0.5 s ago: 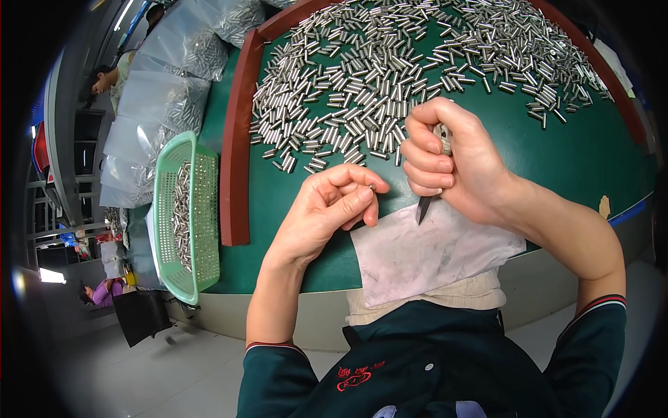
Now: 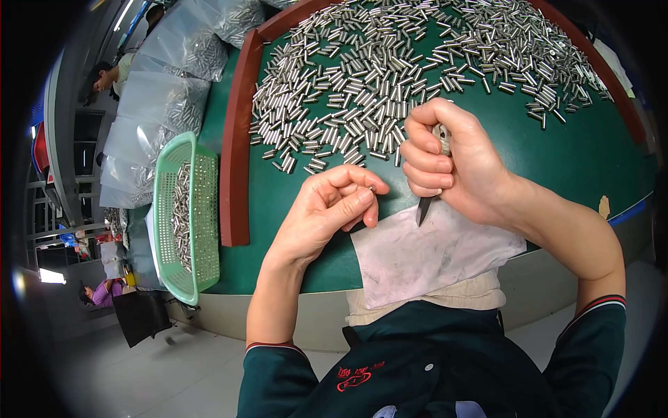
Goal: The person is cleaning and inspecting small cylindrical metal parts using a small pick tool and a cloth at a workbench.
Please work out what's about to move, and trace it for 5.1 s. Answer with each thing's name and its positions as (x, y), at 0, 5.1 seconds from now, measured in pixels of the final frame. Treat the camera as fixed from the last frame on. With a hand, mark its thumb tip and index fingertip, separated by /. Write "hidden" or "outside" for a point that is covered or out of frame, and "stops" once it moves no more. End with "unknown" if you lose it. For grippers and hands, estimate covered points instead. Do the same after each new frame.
handful of small metal cylinders: (368, 191) (348, 194)
left hand: (369, 190)/(381, 191) (347, 167)/(363, 178)

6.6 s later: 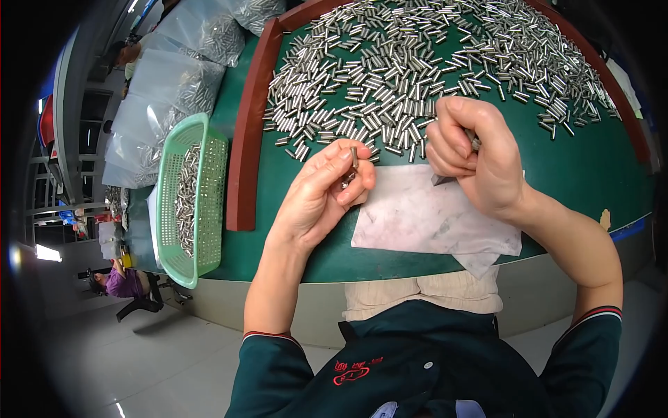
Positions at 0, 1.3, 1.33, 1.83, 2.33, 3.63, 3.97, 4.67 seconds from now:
handful of small metal cylinders: (350, 171) (368, 170) (367, 169) (347, 159) (344, 159) (400, 189) (405, 191) (413, 194)
left hand: (344, 149)/(364, 155) (373, 171)/(367, 165) (371, 169)/(365, 165) (340, 148)/(352, 149) (338, 147)/(352, 146) (397, 178)/(397, 185) (415, 194)/(407, 182) (403, 201)/(399, 201)
right hand: (450, 96)/(469, 149) (446, 107)/(470, 147) (447, 105)/(472, 146) (453, 100)/(475, 144) (457, 96)/(476, 140) (450, 95)/(471, 135) (455, 98)/(476, 143) (461, 104)/(470, 160)

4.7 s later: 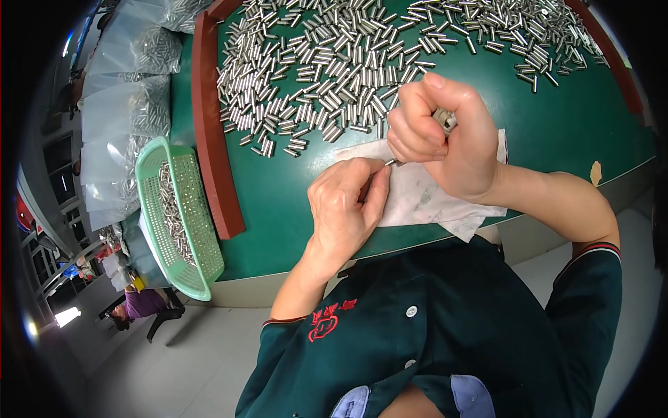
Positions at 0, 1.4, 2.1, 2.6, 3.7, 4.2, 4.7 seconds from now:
handful of small metal cylinders: (387, 164) (388, 163) (331, 158) (265, 185) (294, 173) (320, 175) (326, 172)
left hand: (379, 172)/(374, 175) (380, 171)/(377, 173) (320, 154)/(333, 143) (280, 157)/(284, 160) (288, 170)/(299, 164) (329, 171)/(339, 162) (321, 167)/(340, 160)

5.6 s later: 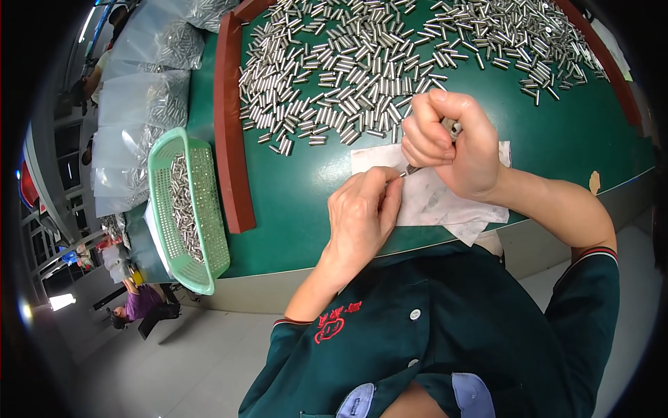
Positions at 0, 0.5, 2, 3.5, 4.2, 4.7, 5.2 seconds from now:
handful of small metal cylinders: (401, 175) (400, 175) (401, 172) (327, 145) (325, 147) (328, 160) (326, 161)
left hand: (393, 185)/(388, 182) (391, 183)/(388, 181) (394, 182)/(388, 179) (322, 151)/(317, 144) (319, 146)/(333, 139) (321, 143)/(349, 138) (315, 141)/(344, 135)

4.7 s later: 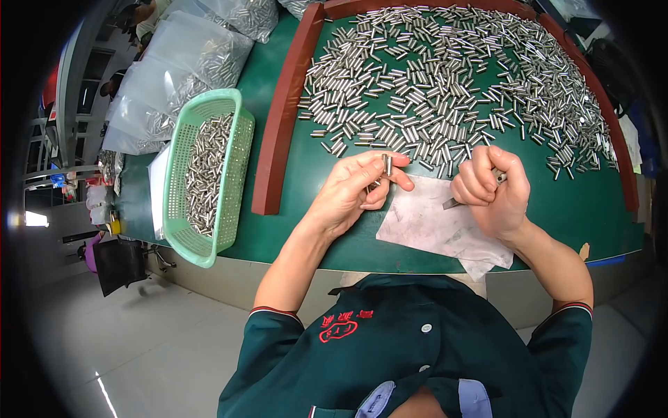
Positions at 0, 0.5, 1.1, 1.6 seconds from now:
handful of small metal cylinders: (380, 176) (377, 176) (300, 164) hidden
left hand: (381, 159)/(403, 163) (375, 154)/(398, 159) (298, 172)/(306, 166) (195, 226)/(177, 222)
right hand: (489, 147)/(492, 188) (490, 145)/(494, 185) (498, 151)/(500, 191) (501, 142)/(504, 184)

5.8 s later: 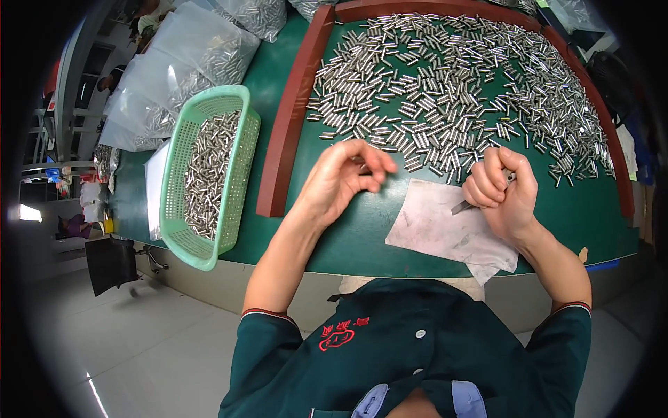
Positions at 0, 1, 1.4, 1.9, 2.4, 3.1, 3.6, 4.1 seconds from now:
small metal cylinder: hidden (390, 162) (391, 164) (427, 205) stops
left hand: (355, 140)/(370, 162) (385, 161)/(395, 160) (386, 161)/(399, 161) (426, 212)/(426, 202) (419, 215)/(413, 215) stops

